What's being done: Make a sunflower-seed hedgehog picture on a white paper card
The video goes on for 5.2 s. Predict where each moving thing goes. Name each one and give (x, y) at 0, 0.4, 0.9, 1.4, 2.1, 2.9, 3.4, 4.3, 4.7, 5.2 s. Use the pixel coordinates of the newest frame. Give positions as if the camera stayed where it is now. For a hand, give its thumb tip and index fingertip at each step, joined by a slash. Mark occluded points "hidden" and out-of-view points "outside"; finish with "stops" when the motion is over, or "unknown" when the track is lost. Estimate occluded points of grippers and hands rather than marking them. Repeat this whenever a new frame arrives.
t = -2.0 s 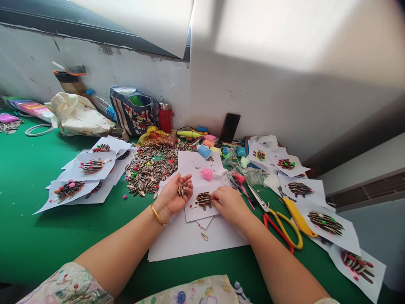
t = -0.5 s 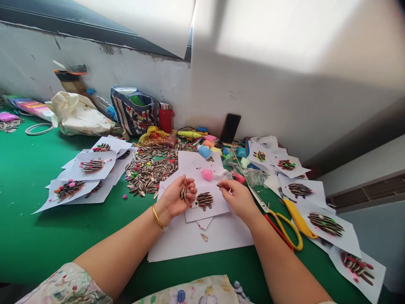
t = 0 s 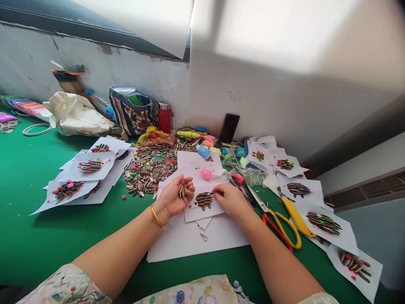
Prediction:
striped sunflower seed: hidden hidden hidden hidden hidden (213, 186) (215, 196) (210, 196) stops
left hand: (185, 176)/(189, 178) (185, 176)/(189, 178) (183, 178)/(188, 179) (183, 178)/(188, 179) (185, 174)/(200, 178) (184, 172)/(187, 176) (178, 166)/(177, 170) (191, 191)/(196, 191) (193, 191)/(197, 192) (191, 190)/(200, 191)
right hand: (217, 193)/(212, 194) (215, 194)/(210, 194) (214, 194)/(209, 194) (212, 194)/(207, 195) (196, 203)/(192, 195) (219, 187)/(213, 185) (220, 196)/(217, 198) (216, 197)/(210, 198) (216, 196)/(210, 197) (217, 193)/(209, 190)

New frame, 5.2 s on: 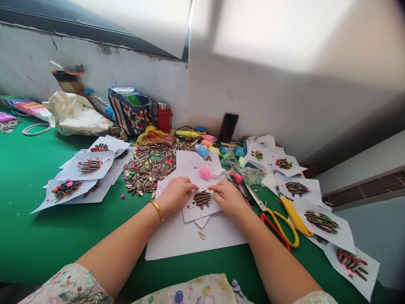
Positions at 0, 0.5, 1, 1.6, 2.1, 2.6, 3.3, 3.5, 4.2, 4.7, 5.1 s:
white card with seed hedgehog: (202, 201) (202, 201) (202, 201) (202, 201) (202, 201) (202, 200) (202, 201) (203, 200) (197, 185) (197, 189) (200, 190)
pink plastic clay tool: (244, 195) (244, 195) (244, 195) hidden hidden hidden hidden hidden (244, 192) (239, 180) (210, 199)
pale seed shell: (202, 236) (202, 236) (202, 236) (202, 236) (202, 236) (202, 236) (203, 246) stops
left hand: (189, 189)/(199, 190) (189, 192)/(202, 192) (192, 190)/(201, 188) (193, 200)/(199, 185) (189, 185)/(187, 187) (200, 230)/(200, 227) (192, 193)/(195, 189) (193, 193)/(195, 187) (183, 181)/(183, 181) (183, 186)/(185, 183) (186, 190)/(188, 189)
right hand: (216, 192)/(208, 190) (214, 195)/(204, 190) (219, 192)/(209, 186) (222, 194)/(213, 190) (220, 193)/(214, 193) (221, 194)/(214, 192) (226, 190)/(218, 188) (235, 187)/(229, 186) (245, 194)/(245, 195) (240, 186)/(239, 188) (215, 203)/(209, 200)

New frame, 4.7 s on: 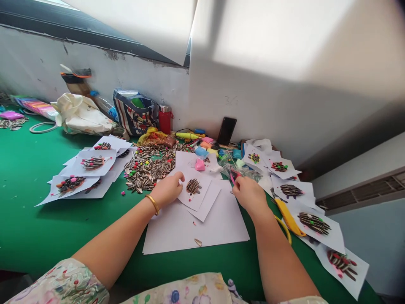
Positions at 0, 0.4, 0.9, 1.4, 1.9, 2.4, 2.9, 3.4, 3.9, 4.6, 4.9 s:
pink plastic clay tool: (233, 179) (205, 197) (201, 199) (201, 200) (201, 199) (200, 199) (200, 199) (201, 199) (207, 194) hidden hidden
left hand: (181, 185)/(184, 182) (184, 189)/(186, 188) (184, 190)/(186, 189) (184, 190)/(186, 189) (189, 192)/(194, 195) (192, 195)/(197, 198) (191, 196)/(197, 199) (191, 196)/(197, 198) (191, 195)/(197, 197) (190, 205)/(192, 182) (187, 200)/(190, 178)
right hand: (236, 187)/(235, 189) (211, 202)/(206, 199) (209, 205)/(204, 203) (208, 205)/(202, 201) (207, 205)/(203, 204) (207, 205)/(203, 204) (207, 205)/(204, 206) (207, 205)/(204, 206) (215, 200)/(209, 197) (220, 195)/(210, 184) (219, 197)/(210, 190)

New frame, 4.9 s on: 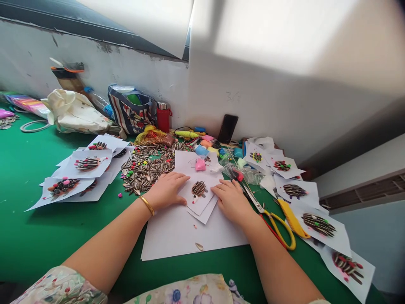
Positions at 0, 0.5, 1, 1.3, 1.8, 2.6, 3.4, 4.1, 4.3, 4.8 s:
green clay in clear wrapper: hidden hidden hidden hidden hidden hidden (229, 157) (219, 166) (216, 185) (214, 190)
left hand: (187, 202)/(190, 178) (185, 198)/(190, 180) (184, 204)/(191, 179) (186, 206)/(192, 179) (203, 249)/(202, 237) (152, 194)/(150, 195) (191, 176)/(190, 180) (198, 176)/(198, 177) (213, 182)/(208, 183) (208, 185)/(203, 191)
right hand: (220, 198)/(211, 191) (217, 209)/(211, 199) (211, 205)/(214, 201) (212, 204)/(215, 203) (212, 205)/(215, 205) (215, 201)/(215, 202) (229, 151)/(233, 157) (223, 168)/(221, 164) (219, 187)/(218, 184) (212, 196)/(213, 190)

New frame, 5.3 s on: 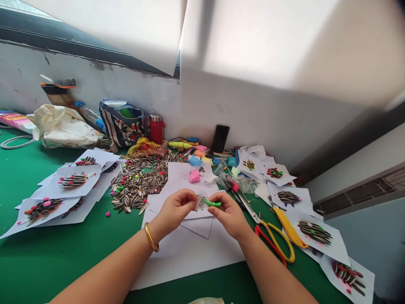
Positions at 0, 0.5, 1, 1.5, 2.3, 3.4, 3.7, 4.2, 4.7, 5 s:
green clay in clear wrapper: (210, 203) (209, 206) (210, 208) (210, 211) (212, 208) (234, 199) stops
left hand: (199, 202)/(197, 201) (202, 209)/(206, 207) (207, 211)/(205, 206) (204, 214)/(208, 212) (199, 207)/(202, 209) (200, 199)/(200, 204) (200, 200)/(199, 204) (199, 198)/(200, 196) (199, 199)/(201, 195) (203, 203)/(205, 209)
right hand: (209, 207)/(211, 202) (207, 208)/(208, 204) (209, 210)/(207, 207) (209, 213)/(205, 211) (209, 210)/(210, 207) (204, 214)/(200, 209) (202, 213)/(202, 211) (205, 220)/(206, 226) (179, 275)/(180, 280) (207, 212)/(207, 208)

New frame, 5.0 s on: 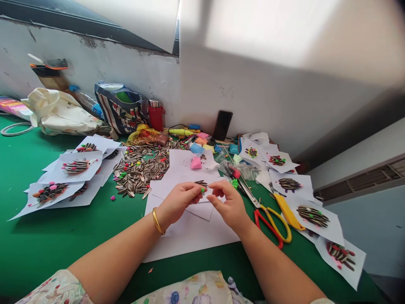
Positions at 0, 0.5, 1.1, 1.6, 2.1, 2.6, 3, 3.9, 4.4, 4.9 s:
small piece of green clay: (203, 190) hidden hidden (203, 192) (203, 192) (205, 192) hidden hidden hidden (189, 206)
left hand: (204, 187)/(206, 193) (209, 194)/(206, 200) (209, 196)/(205, 199) (205, 193)/(206, 191) (203, 189)/(199, 192) (203, 186)/(206, 185) (192, 179)/(196, 184) (183, 173)/(184, 178) (183, 173)/(184, 178) (185, 174)/(187, 180)
right hand: (208, 196)/(208, 192) (208, 197)/(202, 195) (211, 197)/(205, 198) (214, 193)/(209, 190) (207, 195)/(209, 195) (209, 194)/(205, 194) (197, 206)/(190, 204) (187, 216)/(182, 200) (187, 216)/(181, 204) (191, 206)/(186, 203)

